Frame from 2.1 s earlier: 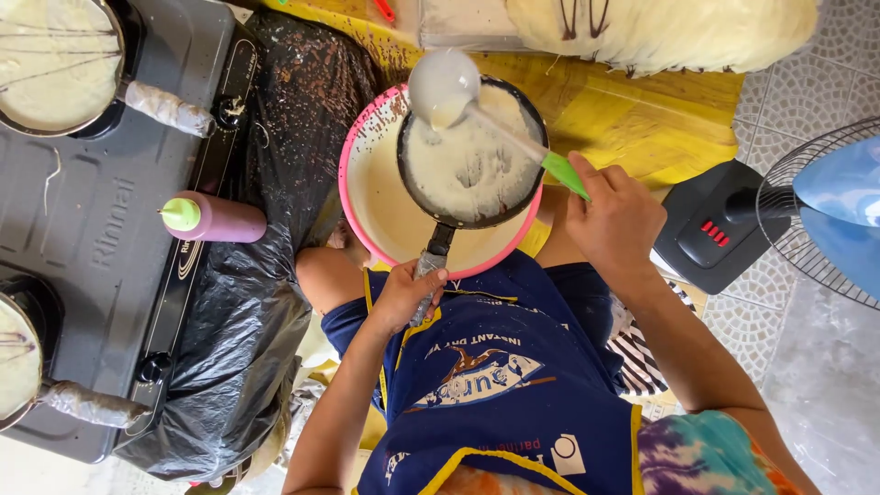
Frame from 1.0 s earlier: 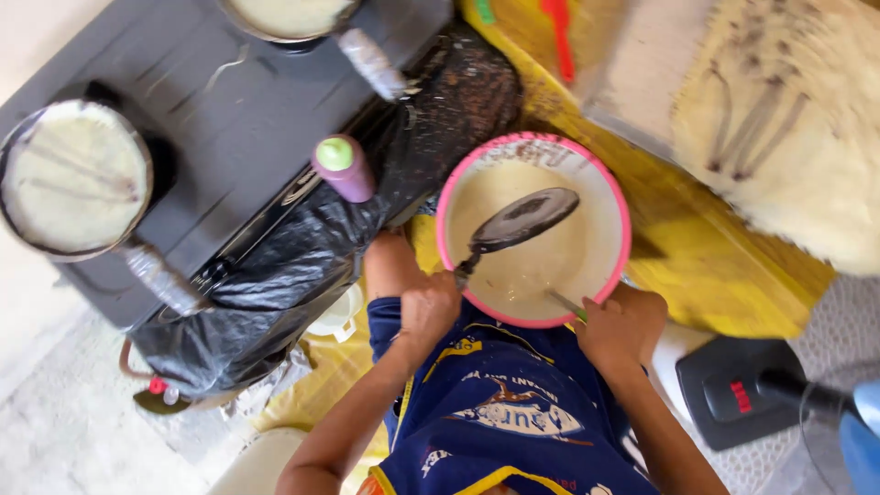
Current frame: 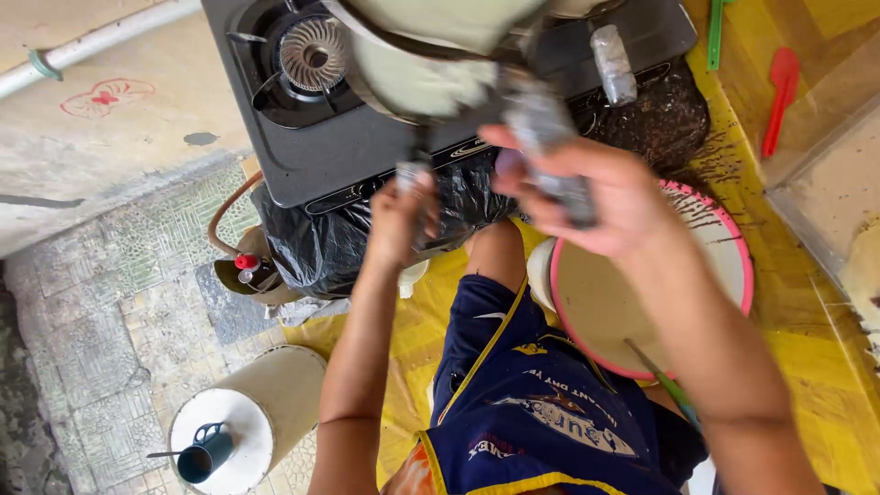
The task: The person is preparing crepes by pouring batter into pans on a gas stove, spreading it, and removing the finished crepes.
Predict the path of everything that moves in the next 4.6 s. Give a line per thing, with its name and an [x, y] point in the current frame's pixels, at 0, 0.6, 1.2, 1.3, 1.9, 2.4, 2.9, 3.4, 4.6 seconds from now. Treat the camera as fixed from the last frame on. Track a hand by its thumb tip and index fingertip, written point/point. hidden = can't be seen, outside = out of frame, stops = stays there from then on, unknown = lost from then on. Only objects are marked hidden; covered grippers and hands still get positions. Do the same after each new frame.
small frying pan with wrapped handle: [419, 80] [492, 120] [483, 159] stops
small frying pan with wrapped handle: [433, 16] [807, 282] outside outside [382, 118] [445, 172] [682, 324] [679, 297] [609, 261]
ladle with green handle: [657, 377] [657, 377] [657, 377] [657, 377] [657, 377] [657, 377] [657, 377] [657, 377] [672, 355]
purple squeeze bottle with green cap: [509, 165] [509, 165] [509, 165] [509, 165] [509, 165] [626, 187] [742, 337] [797, 350] [514, 153]
left hand: [430, 175]/[434, 196] [293, 162]/[339, 161] [383, 245]/[411, 256] [442, 266]/[450, 262] [487, 312]/[482, 285] [448, 311]/[441, 328] [598, 373]/[570, 380] [590, 355]/[566, 365] [550, 323]/[521, 332]
right hand: [537, 161]/[485, 134] [783, 429]/[756, 387] [865, 415]/outside [874, 406]/outside [557, 239]/[559, 247] [598, 195]/[660, 159] [746, 376]/[762, 351] [756, 365]/[799, 353] [709, 398]/[706, 402]

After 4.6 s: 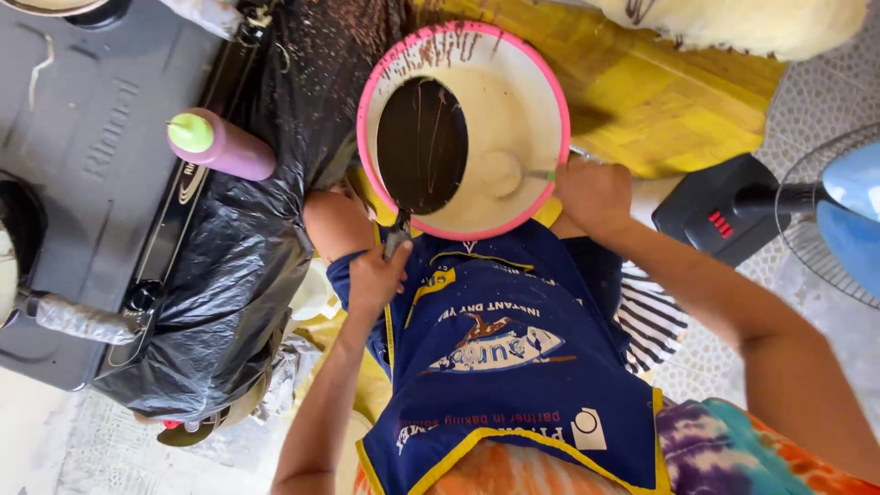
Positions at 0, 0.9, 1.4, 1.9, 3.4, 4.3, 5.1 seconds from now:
small frying pan with wrapped handle: [422, 146] [392, 100] [404, 81] [473, 124] [448, 115] [411, 131] outside
small frying pan with wrapped handle: [58, 5] [58, 5] [58, 5] [58, 5] [58, 5] [58, 5] outside
ladle with green handle: [531, 173] [507, 86] [504, 92] [528, 96] [540, 183] [545, 209] [545, 209]
left hand: [409, 245]/[397, 271] [380, 191]/[387, 219] [432, 218]/[442, 232] [440, 178]/[436, 209] [399, 221]/[372, 233] [425, 217]/[423, 244] [157, 8]/[190, 21]
right hand: [577, 182]/[577, 187] [609, 138]/[588, 108] [633, 139]/[597, 123] [613, 159]/[607, 120] [581, 202]/[584, 189] outside outside

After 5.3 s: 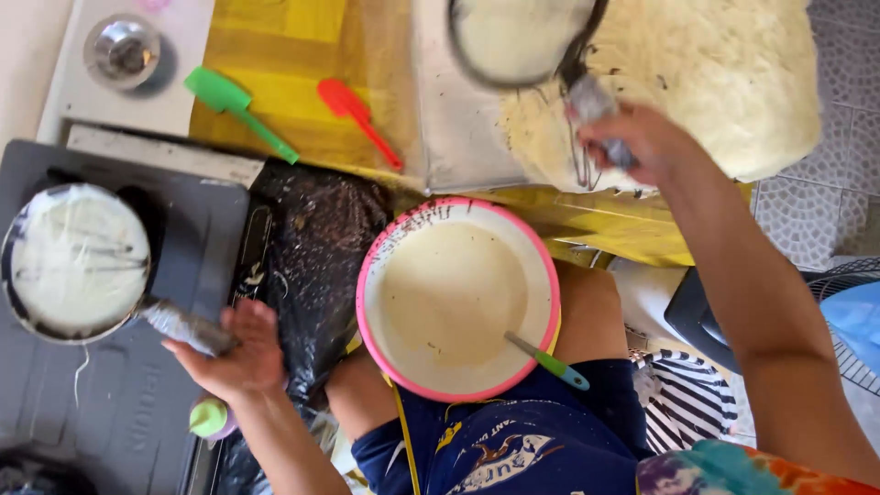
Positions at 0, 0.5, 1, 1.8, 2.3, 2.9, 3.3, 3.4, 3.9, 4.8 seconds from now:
small frying pan with wrapped handle: [523, 28] outside [246, 240] [283, 442] [457, 354] [252, 399] outside [193, 476] [423, 336] [379, 323]
ladle with green handle: [542, 359] [542, 359] [542, 359] [542, 359] [542, 359] [542, 359] [540, 343] [539, 339] [537, 318] [468, 307]
purple squeeze bottle with green cap: [214, 417] [214, 417] [214, 417] [367, 392] [537, 390] [360, 328] [238, 388] stops
left hand: [173, 346]/[234, 319] [359, 371]/[404, 362] [425, 369]/[381, 333] outside [465, 442]/[459, 458] outside outside outside [421, 431]/[405, 444] [382, 403]/[391, 424]
right hand: [589, 134]/[573, 122] [637, 34]/outside [424, 295]/[415, 301] [361, 411]/[360, 346] [528, 401]/[529, 358] [357, 356]/[359, 294] [294, 410]/[287, 345] [380, 377]/[381, 342] [586, 331]/[586, 324] [575, 348]/[541, 328]

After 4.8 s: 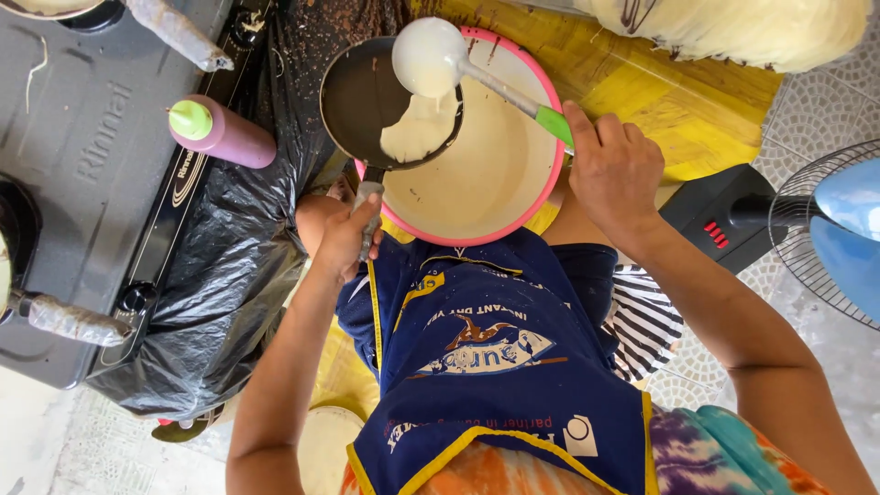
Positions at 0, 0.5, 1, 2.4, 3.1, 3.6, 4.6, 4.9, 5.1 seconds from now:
small frying pan with wrapped handle: [6, 278] [6, 278] [6, 278] [6, 278] [6, 278] outside outside outside outside
small frying pan with wrapped handle: [392, 103] [409, 72] [465, 134] [448, 148] [443, 138] [143, 162] outside stops
ladle with green handle: [495, 85] [492, 120] [510, 121] [520, 205] [532, 211] [541, 216] stops
left hand: [376, 194]/[380, 223] [427, 201]/[432, 219] [435, 201]/[422, 224] [385, 232]/[377, 241] [346, 218]/[352, 227] [176, 258]/[209, 257] unknown
right hand: [594, 142]/[570, 106] [607, 172]/[570, 139] [573, 171]/[570, 140] [543, 222]/[552, 221] [104, 295]/[146, 286] [44, 222]/[29, 242] outside outside outside

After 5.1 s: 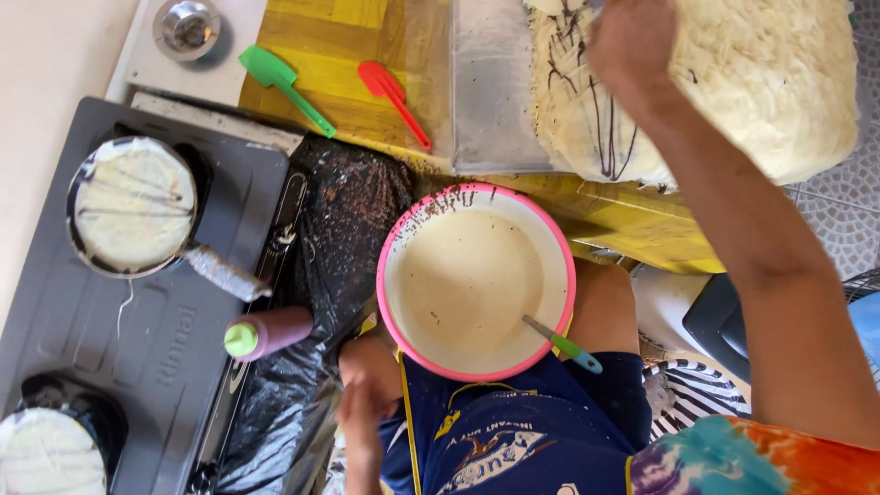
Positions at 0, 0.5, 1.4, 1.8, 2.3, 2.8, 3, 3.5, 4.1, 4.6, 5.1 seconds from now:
small frying pan with wrapped handle: [404, 192] [171, 403] [477, 319] [484, 303] [210, 390] [302, 347] [417, 302] [438, 282] [394, 271] [400, 258] [470, 292]
ladle with green handle: [558, 341] [558, 341] [558, 341] [558, 341] [558, 341] [547, 338] [543, 337] [566, 307] [482, 291] [474, 334] [506, 300]
purple squeeze bottle with green cap: [268, 333] [268, 333] [509, 329] [546, 311] [341, 303] [291, 319] [274, 325] stops
left hand: [359, 381]/[374, 389] [340, 470]/[334, 465] [467, 422]/[455, 444] [483, 409]/[478, 422] [337, 489]/outside [381, 479]/[381, 483] [421, 421]/[407, 439] [417, 379]/[393, 395] [398, 366]/[408, 387] [446, 382]/[456, 391] [442, 360]/[444, 381]
right hand: [590, 52]/[600, 23] [322, 381]/[333, 384] [521, 353]/[527, 311] [567, 360]/[572, 316] [344, 337]/[346, 273] [461, 335]/[458, 306] [556, 333]/[570, 336] [636, 334]/[637, 314] [578, 331]/[555, 311] [586, 373]/[554, 357] [587, 347]/[582, 315]

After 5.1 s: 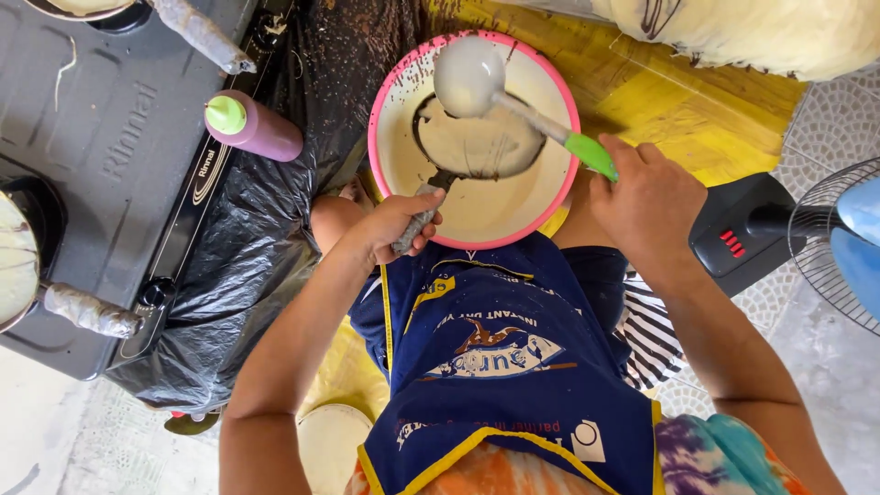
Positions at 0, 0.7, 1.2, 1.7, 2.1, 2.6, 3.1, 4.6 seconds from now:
small frying pan with wrapped handle: [478, 135] [532, 107] [510, 109] [499, 131] [451, 124] [417, 98] outside outside
small frying pan with wrapped handle: [83, 7] [83, 7] [83, 7] [83, 7] [83, 7] outside outside outside
ladle with green handle: [529, 117] [591, 73] [607, 70] [541, 207] [538, 209] [548, 213] [558, 216] [558, 216]
left hand: [441, 191]/[438, 219] [483, 242]/[473, 252] [461, 232]/[449, 242] [402, 216]/[393, 230] [413, 221]/[396, 229] [440, 209]/[440, 226] outside/[235, 4] [570, 46]/[539, 7]
right hand: [603, 178]/[606, 142] [673, 164]/[665, 123] [677, 157]/[687, 118] [571, 210]/[571, 196] [553, 198]/[562, 183] outside/[191, 31] outside outside/[573, 9]

